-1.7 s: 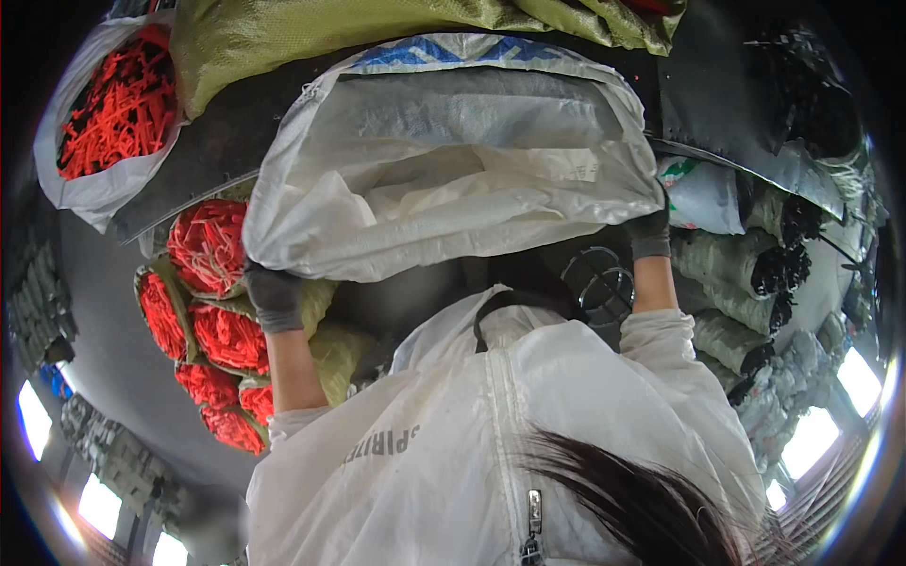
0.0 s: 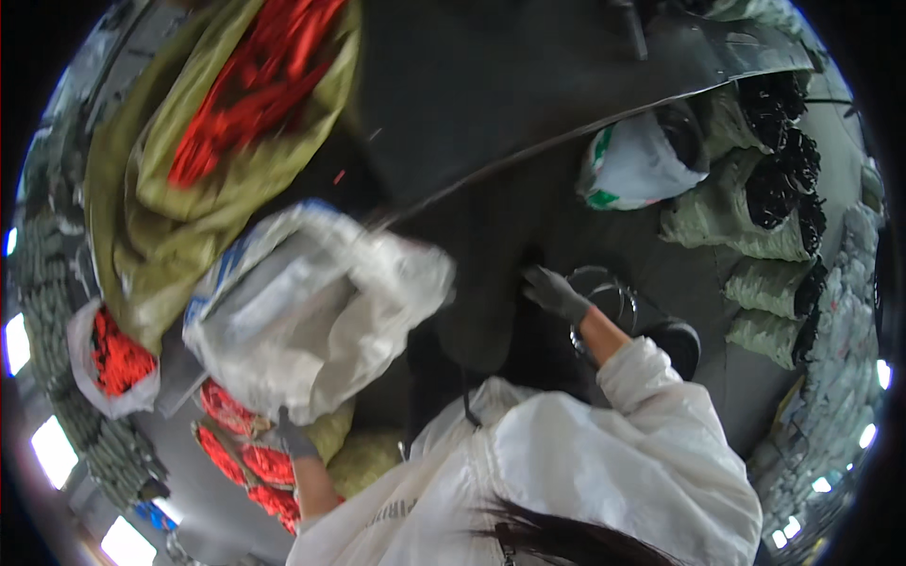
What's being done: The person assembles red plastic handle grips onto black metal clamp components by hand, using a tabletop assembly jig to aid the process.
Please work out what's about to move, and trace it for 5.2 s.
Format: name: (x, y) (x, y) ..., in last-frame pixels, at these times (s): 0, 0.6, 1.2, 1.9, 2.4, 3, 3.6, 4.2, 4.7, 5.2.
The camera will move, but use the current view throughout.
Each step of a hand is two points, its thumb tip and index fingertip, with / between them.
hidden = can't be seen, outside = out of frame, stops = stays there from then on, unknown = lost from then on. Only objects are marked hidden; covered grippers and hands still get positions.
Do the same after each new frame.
white woven sack with blue print: (311, 311) (249, 196) stops
metal stool with black seat: (637, 325) (636, 304) (607, 207) hidden hidden hidden hidden hidden hidden hidden
olive sack of red handles: (212, 149) (212, 149) (212, 149) (212, 149) (212, 149) (212, 149) (225, 116) (197, 16) (238, 29) (241, 51)
left hand: (288, 409)/(285, 408) (584, 118)/(589, 75) (567, 80)/(563, 66) (574, 43)/(575, 28) (241, 46)/(202, 37) (103, 270)/(95, 301) (90, 252)/(91, 255) unknown
right hand: (530, 290)/(523, 279) (635, 313)/(631, 315) (615, 200)/(612, 206) (582, 111)/(577, 118) (723, 93)/(714, 101) (421, 11)/outside (410, 23)/(380, 1) outside outside outside

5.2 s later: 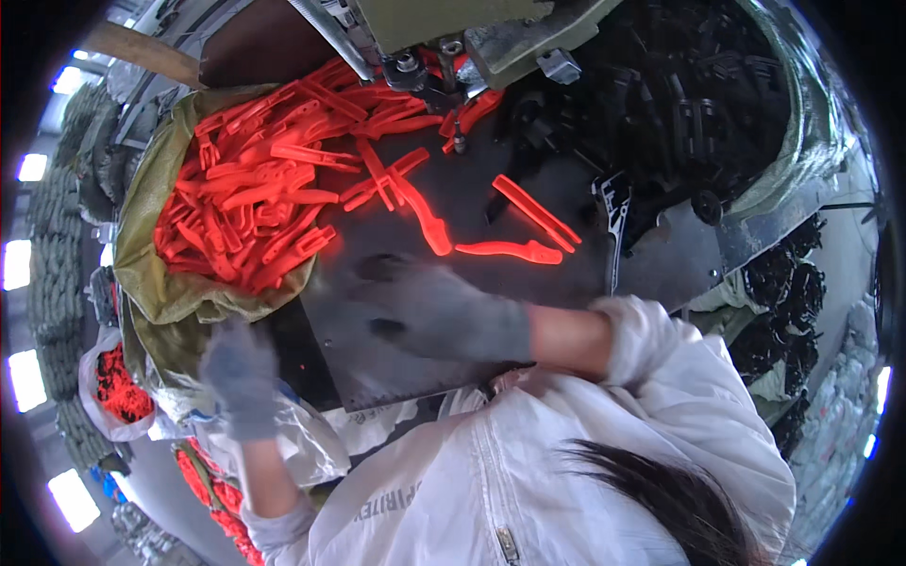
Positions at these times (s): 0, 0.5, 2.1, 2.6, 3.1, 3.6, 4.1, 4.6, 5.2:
white woven sack with blue print: (297, 441) (297, 441) (299, 428) (258, 442) stops
red plastic handle grip: hidden hidden hidden (395, 209) (406, 143) (435, 152) (440, 163) (443, 169) (455, 175)
black clamp body: hidden hidden hidden (556, 141) (586, 150) (513, 97) (489, 115) (473, 136) (478, 141)
red plastic handle grip: (512, 250) (490, 240) (441, 255) stops
left hand: (264, 330)/(250, 320) (505, 269)/(500, 216) (327, 480)/(326, 481) (398, 246)/(399, 214) (382, 155)/(388, 157) (433, 150)/(443, 153) (451, 133)/(459, 136) (352, 204)/(379, 167) (415, 269)/(426, 242)
right hand: (385, 317)/(362, 283) (601, 244)/(603, 197) (547, 171)/(553, 122) (556, 181)/(559, 127) (577, 178)/(583, 134) (522, 109)/(503, 92) (493, 135)/(481, 112) (483, 154)/(479, 149) (492, 164)/(479, 139)

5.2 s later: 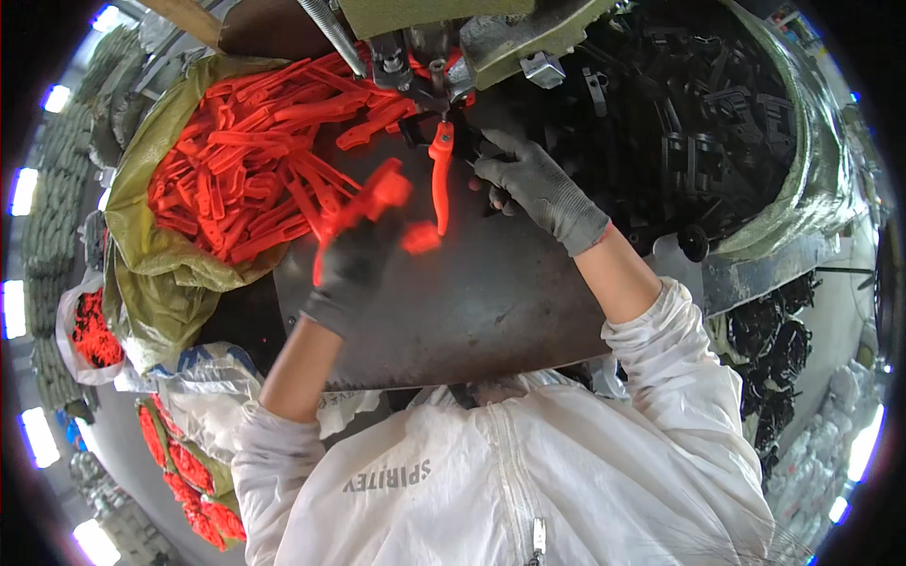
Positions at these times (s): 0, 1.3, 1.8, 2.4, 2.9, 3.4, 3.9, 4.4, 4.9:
red plastic handle grip: (442, 173) (428, 316) stops
black clamp body: (467, 141) (443, 280) stops
red plastic handle grip: (368, 201) (426, 147) (434, 156) (426, 158) (451, 179) (418, 307) stops
black clamp body: hidden (501, 103) (476, 128) (462, 130) (478, 145) (435, 256) stops
red plastic handle grip: hidden hidden hidden (365, 226) (396, 157) (413, 206) (429, 154) stops
black clamp body: hidden hidden hidden hidden hidden (558, 213) (481, 121) (468, 135) (466, 128)
left hand: (391, 260)/(407, 235) (434, 135)/(446, 146) (443, 147)/(451, 152) (365, 248)/(348, 216) (397, 187)/(385, 174) (413, 224)/(411, 220) (431, 133)/(444, 149) (445, 178)/(441, 161) (355, 210)/(337, 204)
right hand: (480, 168)/(474, 142) (507, 130)/(500, 102) (476, 147)/(468, 127) (477, 145)/(469, 114) (484, 168)/(478, 166) (550, 210)/(547, 199) (499, 144)/(490, 107) (474, 159)/(468, 142) (483, 149)/(477, 116)

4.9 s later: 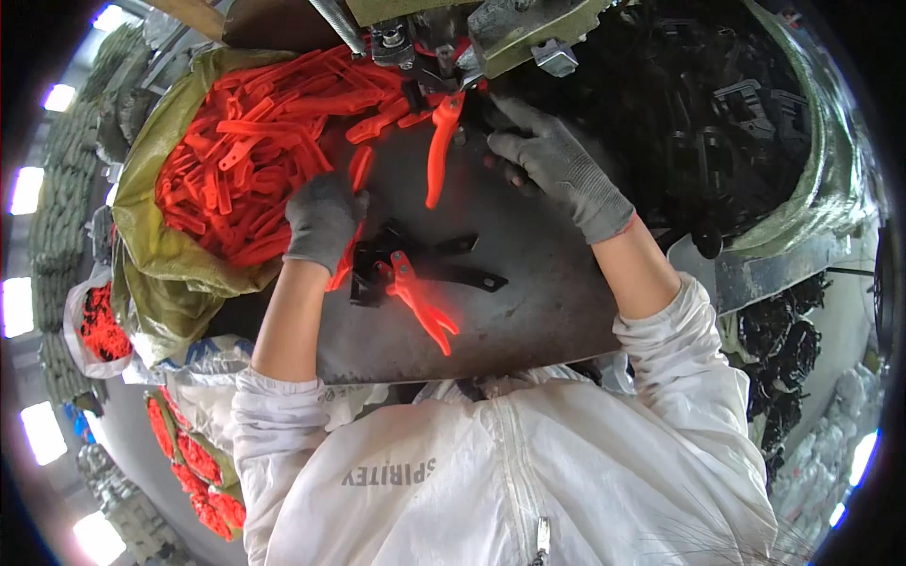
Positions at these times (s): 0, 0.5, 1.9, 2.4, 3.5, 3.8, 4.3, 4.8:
red plastic handle grip: (440, 149) (449, 162) (431, 265) stops
black clamp body: (477, 116) (483, 130) (447, 231) stops
red plastic handle grip: (360, 173) (348, 171) (431, 151) (445, 150) (387, 291) stops
black clamp body: hidden hidden (479, 103) (477, 120) (519, 192) (494, 209) (454, 238) (454, 238)
red plastic handle grip: hidden hidden hidden hidden (466, 144) (428, 177) (434, 148) (447, 149)
black clamp body: hidden hidden hidden hidden hidden (727, 185) (507, 100) (477, 124)
left hand: (364, 200)/(345, 193) (349, 152)/(359, 146) (442, 120)/(455, 137) (358, 162)/(358, 148) (465, 146)/(474, 158) (442, 175)/(449, 180) (443, 119)/(460, 128) (425, 146)/(424, 152)
right hand: (495, 137)/(489, 104) (494, 163)/(485, 144) (498, 131)/(483, 99) (491, 149)/(482, 125) (514, 194)/(508, 164) (759, 197)/(754, 154) (528, 113)/(522, 94) (489, 141)/(485, 137)

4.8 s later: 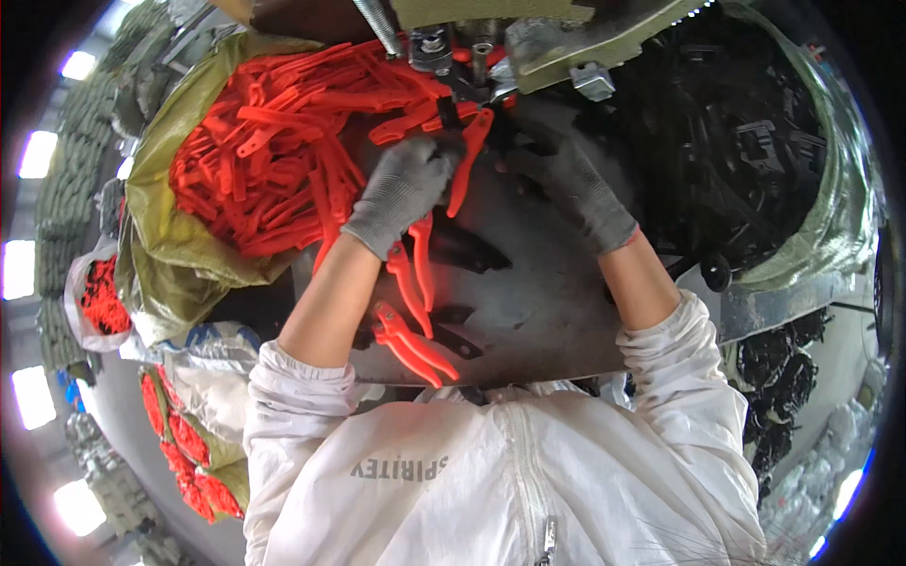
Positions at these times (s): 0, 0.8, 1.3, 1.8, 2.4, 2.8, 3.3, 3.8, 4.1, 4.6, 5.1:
red plastic handle grip: (467, 158) (478, 177) (416, 296) stops
black clamp body: (498, 134) (506, 147) (476, 207) (443, 275) stops
red plastic handle grip: hidden (315, 155) (487, 174) (438, 158) (459, 155) (465, 159) (462, 165) (455, 185) (409, 259) stops
black clamp body: hidden hidden hidden (686, 196) (521, 122) (496, 132) (498, 129) (494, 138) (460, 222) stops
black clamp body: hidden hidden hidden hidden hidden hidden hidden hidden (604, 135) (575, 124) (499, 125)
left hand: (447, 154)/(445, 160) (328, 172)/(305, 155) (484, 181)/(479, 180) (439, 138)/(453, 153) (468, 129)/(479, 140) (438, 156)/(448, 147) (332, 185)/(348, 161) (460, 180)/(455, 144) (464, 200)/(457, 195) (459, 131)/(476, 143) (472, 132)/(482, 147)
right hand: (511, 155)/(507, 150) (517, 168)/(509, 144) (585, 189)/(580, 154) (719, 217)/(710, 175) (539, 131)/(534, 112) (510, 152)/(503, 123) (509, 150)/(503, 126) (506, 167)/(502, 150) (608, 168)/(616, 157) (593, 144)/(591, 112) (515, 151)/(501, 115)

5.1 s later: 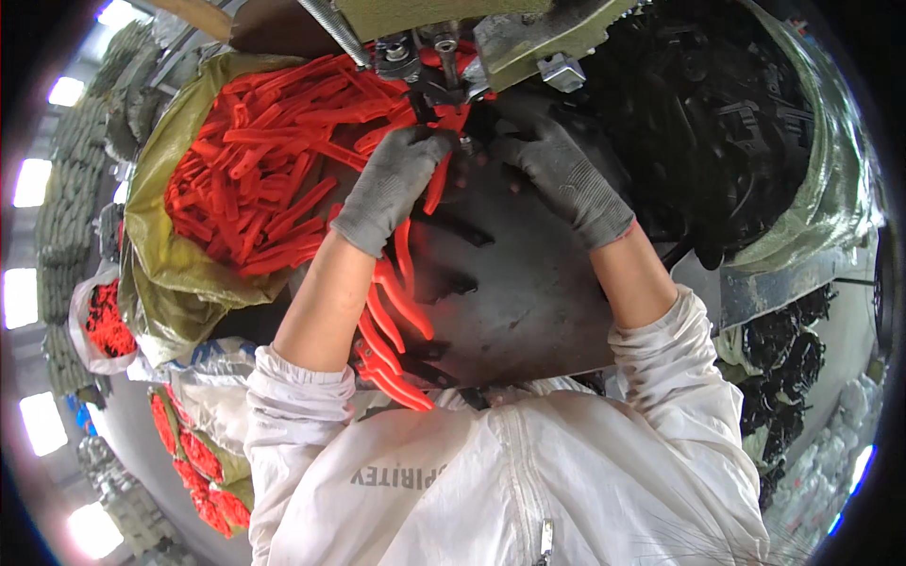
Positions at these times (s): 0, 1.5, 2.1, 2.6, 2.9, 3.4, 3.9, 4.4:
red plastic handle grip: (442, 158) (419, 245) stops
black clamp body: (478, 125) (441, 223) stops
red plastic handle grip: hidden (441, 166) (438, 151) (444, 161) (446, 165) (458, 178) (397, 255) (397, 255)
black clamp body: hidden (708, 137) (513, 110) (476, 132) (477, 132) (483, 142) (458, 178) (432, 218)
red plastic handle grip: hidden hidden hidden hidden (316, 192) (327, 180) (459, 147) (435, 156)
left hand: (451, 134)/(462, 148) (451, 191)/(446, 183) (446, 128)/(460, 152) (429, 159)/(436, 147) (297, 202)/(295, 199) (312, 171)/(336, 156) (456, 185)/(462, 173) (438, 135)/(453, 145)
right hand: (494, 150)/(479, 115) (706, 114)/(708, 114) (535, 137)/(528, 103) (504, 158)/(497, 123) (500, 159)/(496, 126) (503, 173)/(498, 134) (556, 170)/(564, 128) (578, 134)/(578, 97)

